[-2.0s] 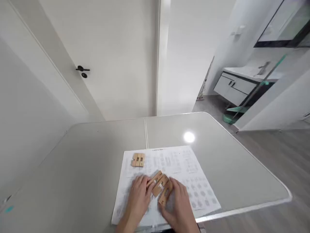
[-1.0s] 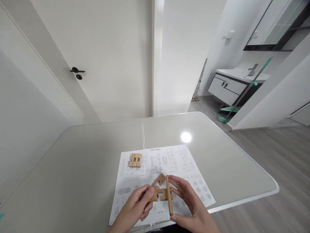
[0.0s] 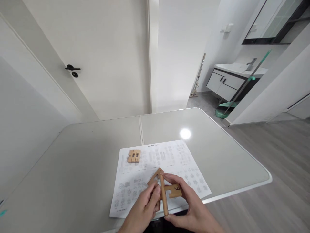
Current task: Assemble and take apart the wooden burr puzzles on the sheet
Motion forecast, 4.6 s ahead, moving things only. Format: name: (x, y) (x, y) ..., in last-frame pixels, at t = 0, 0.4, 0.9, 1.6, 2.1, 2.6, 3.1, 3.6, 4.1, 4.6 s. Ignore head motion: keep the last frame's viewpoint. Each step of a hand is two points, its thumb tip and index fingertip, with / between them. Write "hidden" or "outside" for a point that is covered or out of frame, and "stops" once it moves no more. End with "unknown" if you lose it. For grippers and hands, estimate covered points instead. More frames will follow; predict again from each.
dark flat notched wooden piece marked 3: (170, 192) (171, 192) (148, 185) (139, 177) (142, 176) (143, 178) (154, 181) (155, 182) (159, 180) (181, 150)
dark flat notched wooden piece: (155, 177) (155, 177) (155, 177) (159, 177) (157, 180) (156, 181) (156, 190) (157, 190) (160, 187) (183, 152)
dark flat slotted wooden piece: (164, 195) (165, 196) (146, 188) (139, 182) (142, 181) (143, 183) (155, 187) (156, 187) (160, 184) (183, 152)
left hand: (163, 187)/(168, 188) (162, 188)/(167, 186) (142, 186)/(146, 190) (142, 185)/(146, 187) (145, 186)/(148, 184) (146, 187)/(149, 185) (155, 196)/(157, 207) (158, 199)/(160, 208) (161, 198)/(162, 208) (132, 195)/(133, 199)
right hand: (170, 215)/(165, 177) (170, 218)/(166, 178) (160, 197)/(165, 171) (160, 186)/(162, 168) (159, 192)/(158, 170) (161, 192)/(159, 173) (159, 201)/(160, 175) (160, 200)/(161, 174) (163, 190)/(164, 174) (180, 154)/(187, 146)

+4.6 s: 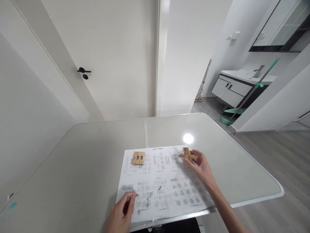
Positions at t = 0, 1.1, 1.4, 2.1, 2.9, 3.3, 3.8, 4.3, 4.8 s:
light notched wooden block marked 1: (135, 158) hidden hidden (158, 177) (153, 172) (156, 176) (161, 178) (164, 177) (166, 178)
light notched wooden block marked 2: (139, 158) hidden hidden (163, 180) (165, 183) stops
light notched wooden block marked 3: (142, 158) (144, 160) (160, 173) (166, 182) (172, 186) (170, 190) (175, 179) (168, 177) (168, 179)
left hand: (137, 198)/(137, 201) (146, 162)/(147, 155) (161, 176)/(165, 168) (156, 179)/(155, 180) (150, 169)/(151, 165) (155, 175)/(161, 176) (164, 183)/(164, 166) (170, 185)/(164, 163) (173, 186)/(168, 163)
right hand: (186, 159)/(193, 151) (187, 181)/(189, 174) (187, 181)/(188, 175) (165, 188)/(167, 173) (175, 201)/(169, 175) (178, 204)/(164, 175) (177, 190)/(169, 169) (164, 184)/(168, 167) (163, 185)/(169, 168)

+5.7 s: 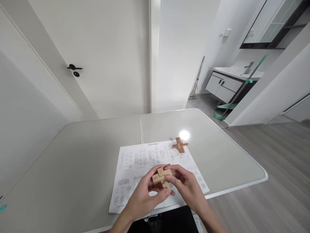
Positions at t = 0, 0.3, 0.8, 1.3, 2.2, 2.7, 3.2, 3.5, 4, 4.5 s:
light notched wooden block marked 1: (163, 179) (163, 181) (164, 183) (160, 190) (143, 185) (144, 180) (145, 175) (151, 175) (152, 174) (160, 177)
light notched wooden block marked 2: (156, 172) (156, 172) (156, 172) (156, 172) (157, 173) (155, 171) (158, 173) (162, 169) (169, 169) (170, 176)
light notched wooden block marked 3: (162, 176) (162, 176) (162, 178) (158, 183) (142, 181) (143, 176) (144, 170) (149, 170) (151, 169) (158, 172)
left hand: (172, 192)/(171, 167) (171, 196)/(171, 174) (169, 200)/(171, 180) (165, 206)/(166, 180) (152, 192)/(144, 174) (151, 185)/(144, 168) (153, 181)/(145, 165) (159, 181)/(151, 164) (162, 178)/(152, 163) (168, 184)/(158, 164)
right hand: (167, 175)/(164, 171) (166, 175)/(164, 172) (167, 176)/(164, 174) (163, 183)/(160, 180) (159, 177)/(161, 165) (155, 178)/(156, 166) (163, 167)/(160, 166) (170, 167)/(166, 164) (175, 166)/(172, 161) (173, 169)/(164, 170)

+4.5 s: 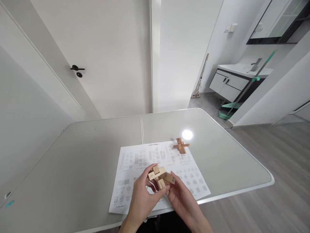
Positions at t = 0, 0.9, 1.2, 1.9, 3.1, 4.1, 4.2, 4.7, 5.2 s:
light notched wooden block marked 1: (159, 178) (152, 178) (156, 182) (163, 188) (159, 189) (185, 159) stops
light notched wooden block marked 2: (169, 178) (169, 180) (166, 183) (166, 187) (162, 192) (185, 159) stops
light notched wooden block marked 3: (157, 173) (151, 172) (154, 177) (163, 182) (157, 187) (185, 158) stops
left hand: (166, 186)/(157, 165) (160, 184)/(152, 165) (162, 191)/(155, 168) (167, 197)/(166, 174) (164, 202)/(165, 176) (118, 184)/(119, 181) (118, 185)/(119, 182) (116, 186)/(118, 183) (117, 184)/(118, 181)
right hand: (172, 171)/(163, 171) (171, 183)/(166, 170) (169, 188)/(163, 175) (167, 192)/(161, 179) (162, 185)/(163, 199) (180, 177)/(181, 186) stops

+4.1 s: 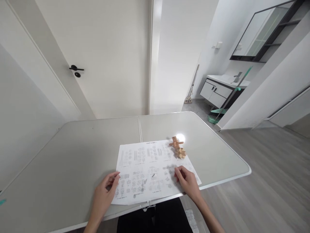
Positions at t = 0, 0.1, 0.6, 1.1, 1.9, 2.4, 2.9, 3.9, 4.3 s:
right hand: (176, 169)/(177, 179) (176, 169)/(177, 178) (177, 170)/(178, 178) (178, 170)/(178, 179) (175, 172)/(177, 181) (176, 170)/(177, 179) (174, 171)/(176, 179) (184, 154)/(183, 160) (179, 139)/(182, 141)

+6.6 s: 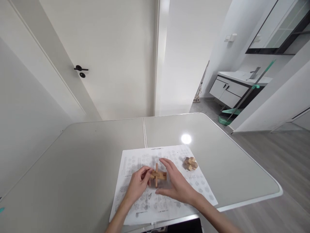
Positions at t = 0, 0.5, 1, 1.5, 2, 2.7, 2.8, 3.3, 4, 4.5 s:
dark flat notched wooden piece marked 3: (156, 175) (143, 171) (145, 173) (154, 176) (154, 173) (155, 176) (154, 178) (150, 180) (155, 180) (160, 179)
dark flat notched wooden piece: (156, 175) (165, 177) (163, 184) (162, 185) (162, 185) (162, 185) (162, 185) (162, 185) (162, 185) (164, 179)
dark flat slotted wooden piece: (158, 175) (147, 171) (149, 174) (156, 174) (157, 172) (159, 168) (159, 167) (160, 167) (173, 182) (166, 181)
left hand: (153, 170)/(154, 174) (140, 167)/(143, 172) (141, 170)/(143, 177) (150, 171)/(152, 175) (156, 175)/(159, 173) (152, 175)/(159, 171) (150, 176)/(158, 172) (149, 180)/(155, 178) (155, 175)/(154, 177) (168, 188)/(162, 166)
right hand: (158, 192)/(160, 160) (163, 189)/(162, 164) (161, 182)/(158, 169) (164, 168)/(154, 180) (162, 166)/(161, 180) (160, 165)/(154, 169) (160, 166)/(153, 168) (167, 163)/(162, 167) (172, 172)/(171, 171) (172, 175)/(167, 171)

